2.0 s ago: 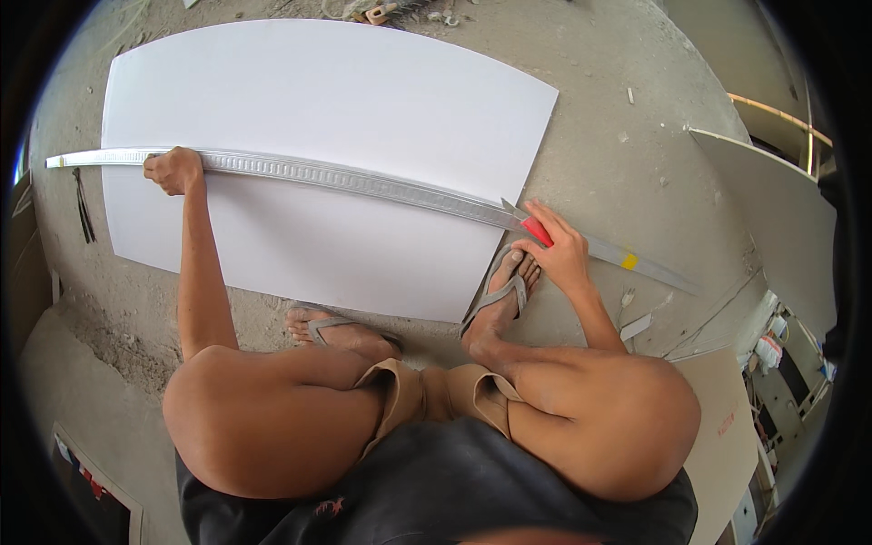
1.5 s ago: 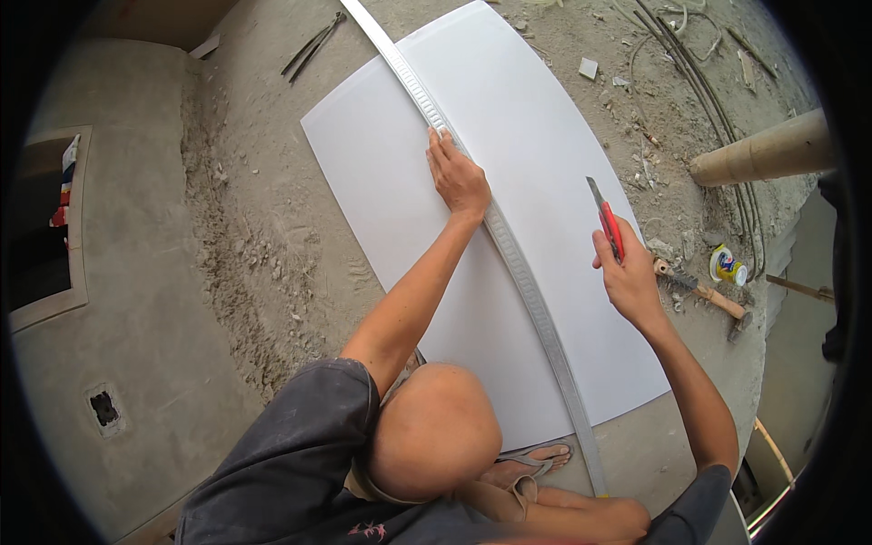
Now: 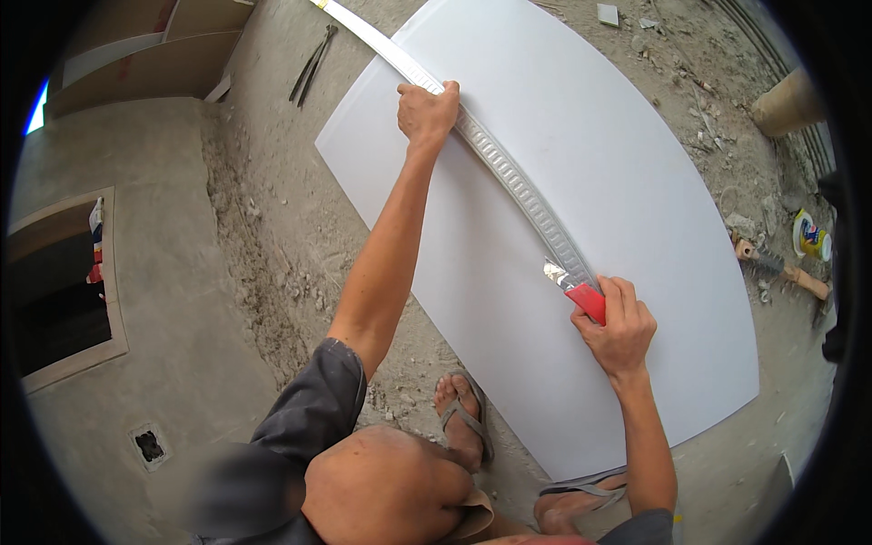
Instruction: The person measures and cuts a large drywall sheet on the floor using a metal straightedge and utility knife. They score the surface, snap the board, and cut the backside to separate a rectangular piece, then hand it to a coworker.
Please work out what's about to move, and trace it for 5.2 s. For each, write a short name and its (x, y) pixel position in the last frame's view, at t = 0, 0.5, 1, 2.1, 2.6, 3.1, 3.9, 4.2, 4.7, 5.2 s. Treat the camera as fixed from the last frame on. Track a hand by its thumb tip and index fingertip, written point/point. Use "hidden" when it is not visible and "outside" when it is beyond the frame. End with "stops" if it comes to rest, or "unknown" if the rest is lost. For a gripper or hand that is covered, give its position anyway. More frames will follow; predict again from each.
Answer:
long metal straightedge: (525, 198) (528, 205) (557, 251) (585, 349) (589, 349) (590, 340) (590, 340) (590, 341) (587, 331) (568, 263)
red utility knife: (580, 294) (579, 293) (601, 391) (640, 461) (641, 458) (638, 457) (638, 460) (638, 459) (637, 454) (644, 457)
left hand: (453, 85)/(413, 99) (451, 86)/(412, 99) (440, 72)/(408, 94) (405, 58)/(398, 69) (409, 60)/(400, 73) (415, 62)/(404, 76) (418, 61)/(404, 79) (422, 61)/(407, 80) (436, 62)/(417, 83) (423, 75)/(401, 80)
right hand: (590, 308)/(604, 278) (588, 308)/(603, 282) (612, 389)/(626, 366) (637, 466)/(664, 451) (638, 467)/(667, 449) (638, 471)/(665, 446) (640, 470)/(666, 447) (638, 471)/(666, 447) (635, 472)/(664, 444) (646, 471)/(667, 445)

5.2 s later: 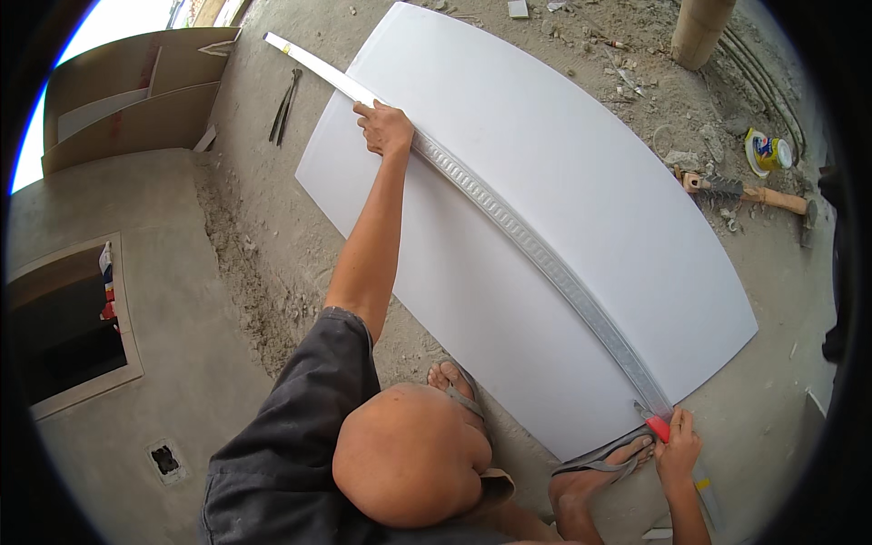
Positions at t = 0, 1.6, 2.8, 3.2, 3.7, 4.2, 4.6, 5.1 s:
long metal straightedge: (525, 238) (552, 274) (391, 119) (384, 111) (386, 112) (493, 197) (505, 206) (508, 209)
red utility knife: (655, 425) (661, 429) (357, 74) (358, 72) (352, 75) (374, 87) (388, 96) (410, 108)
left hand: (377, 101)/(360, 109) (454, 157)/(396, 126) (461, 150)/(416, 108) (467, 156)/(411, 110) (468, 157)/(411, 114) (480, 168)/(409, 114) (479, 172)/(423, 111) (478, 175)/(415, 111)
right hand: (661, 439)/(677, 408) (658, 439)/(674, 403) (363, 87)/(367, 82) (361, 83)/(365, 75) (361, 89)/(367, 85) (388, 99)/(392, 98) (399, 111)/(408, 112) (416, 119)/(426, 114)

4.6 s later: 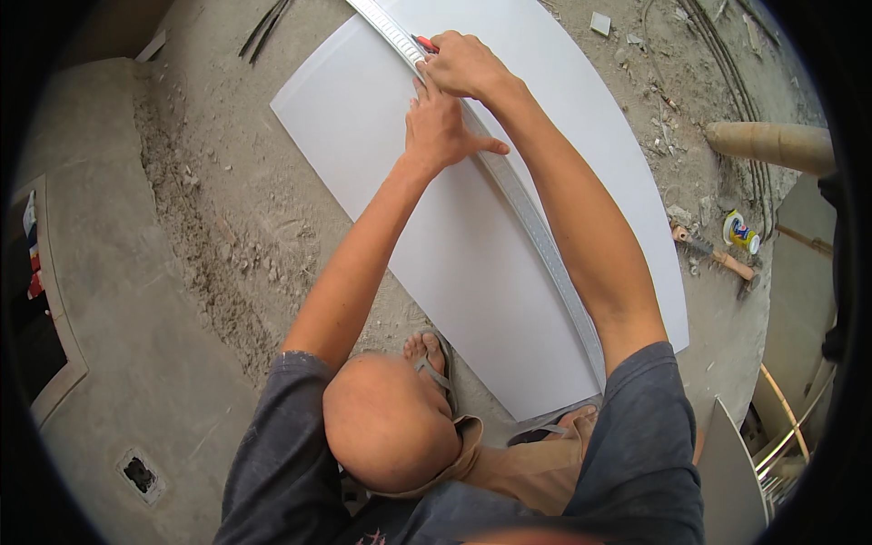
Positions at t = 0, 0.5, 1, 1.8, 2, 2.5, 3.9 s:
long metal straightedge: (518, 198) (520, 201) (526, 208) (530, 224) (530, 225) (530, 223) (524, 247)
red utility knife: (426, 45) (448, 67) (490, 112) (509, 139) (507, 140) (502, 133) (589, 317)
left hand: (500, 157)/(455, 72) (496, 158)/(447, 70) (497, 152)/(433, 68) (498, 146)/(431, 79) (498, 150)/(439, 85) (492, 164)/(440, 87) (473, 148)/(426, 93)
right hand: (437, 67)/(441, 69) (455, 84)/(460, 78) (494, 125)/(497, 125) (517, 156)/(517, 152) (516, 154)/(515, 145) (507, 154)/(510, 143) (598, 348)/(602, 315)

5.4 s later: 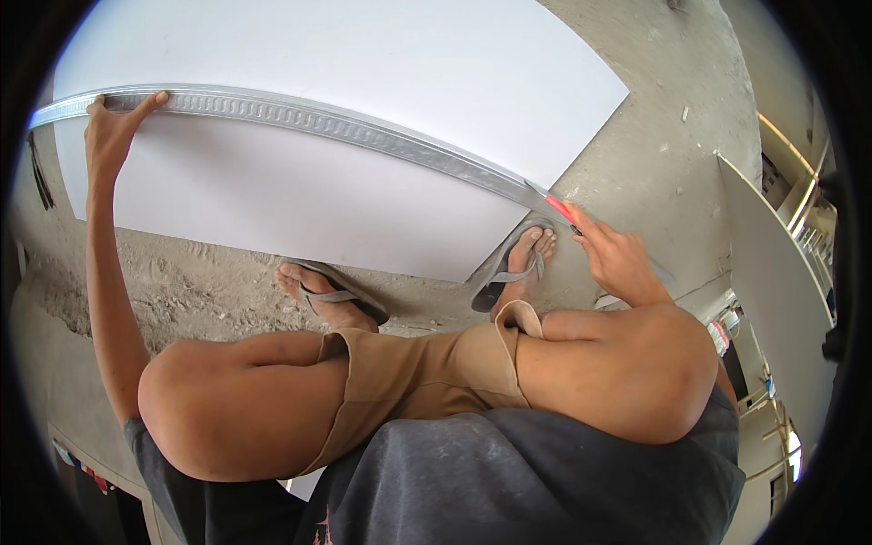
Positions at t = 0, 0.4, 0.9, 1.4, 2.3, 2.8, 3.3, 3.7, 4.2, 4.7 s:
large drywall sheet: (334, 109) (334, 109) (334, 109) (334, 109) (334, 109) (334, 109) (297, 51) (317, 39) outside outside
long metal straightedge: (352, 128) (350, 122) (351, 83) (326, 83) outside outside outside stops
red utility knife: (557, 206) (573, 217) (615, 243) (546, 154) outside outside outside outside hidden (788, 439)
left hand: (154, 90)/(116, 98) (153, 88)/(118, 96) (177, 73)/(130, 86) (189, 54)/(152, 88) (175, 138)/(145, 167) (202, 193)/(206, 209) (184, 201)/(203, 202) (171, 211)/(196, 194) (157, 114)/(227, 54) (135, 147)/(165, 103)
right hand: (584, 240)/(571, 201) (596, 249)/(585, 212) (610, 258)/(610, 228) (534, 182)/(551, 177) outside outside outside outside unknown

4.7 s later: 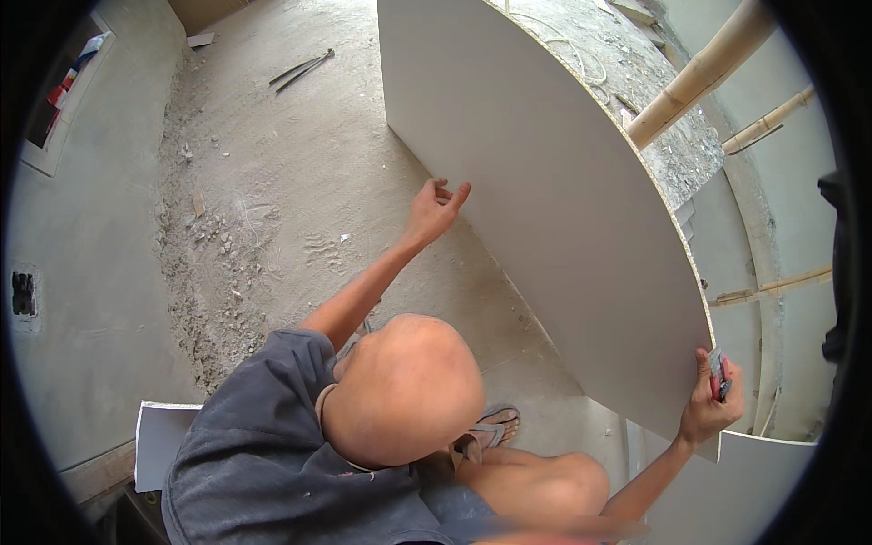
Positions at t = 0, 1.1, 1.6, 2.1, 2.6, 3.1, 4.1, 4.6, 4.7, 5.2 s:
large drywall sheet: (552, 204) (573, 262) (571, 267) (565, 248) (506, 77) (441, 138) (401, 143) (405, 133) (405, 135) (407, 148)
red utility knife: (719, 375) (618, 420) (597, 209) (587, 237) (578, 249) (412, 140) (356, 107) (355, 100) (352, 106) (363, 124)
left hand: (471, 184)/(446, 186) (427, 153)/(470, 186) (412, 168)/(458, 195) (422, 192)/(448, 195) (539, 193)/(528, 192) (490, 263)/(482, 261) (486, 211)/(460, 229) (484, 196)/(479, 217) (483, 199)/(478, 219) (478, 213)/(469, 226)
right hand: (710, 360)/(715, 360) (627, 453)/(621, 418) (594, 200)/(584, 247) (585, 250)/(585, 297) (573, 254)/(579, 268) (417, 143)/(417, 153) (365, 110)/(361, 114) (361, 103)/(359, 108) (362, 110)/(358, 113) (374, 127)/(370, 131)

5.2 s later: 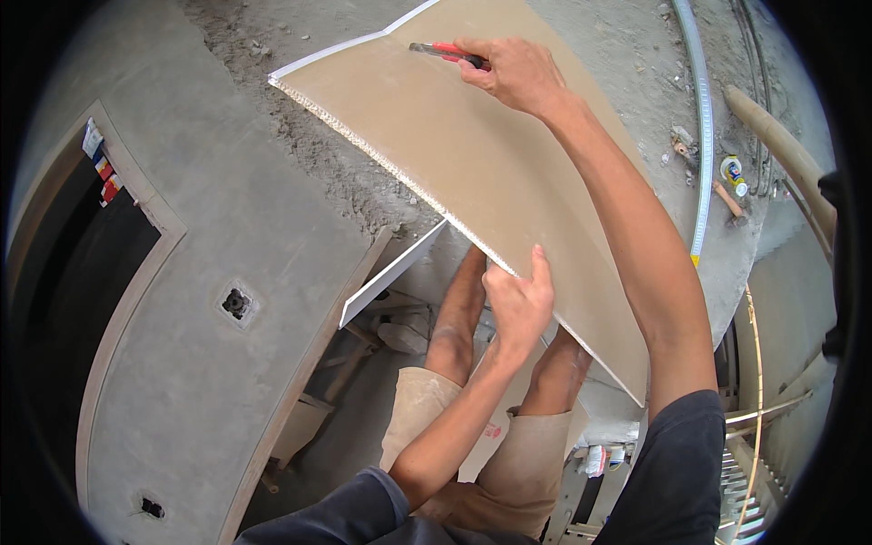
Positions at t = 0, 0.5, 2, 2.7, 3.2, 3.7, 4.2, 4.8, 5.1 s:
large drywall sheet: (497, 147) (500, 152) (553, 143) (568, 127) (560, 133) (553, 136) (559, 152) (563, 164) (570, 167)
red utility knife: (450, 53) (480, 82) (570, 129) (557, 77) (581, 156) (596, 201) (606, 232) (616, 277) (621, 303)
left hand: (541, 249)/(538, 243) (542, 251)/(538, 243) (502, 167)/(496, 168) (501, 63)/(473, 88) (474, 83)/(455, 102) (463, 81)/(439, 83) (465, 77)/(436, 85) (462, 71)/(435, 74) (465, 70)/(450, 73)
right hand: (463, 64)/(461, 52) (496, 92)/(492, 81) (579, 151)/(583, 124) (560, 92)/(560, 71) (586, 167)/(584, 146) (602, 216)/(603, 198) (609, 247)/(612, 227) (621, 293)/(623, 275) (626, 317)/(627, 300)

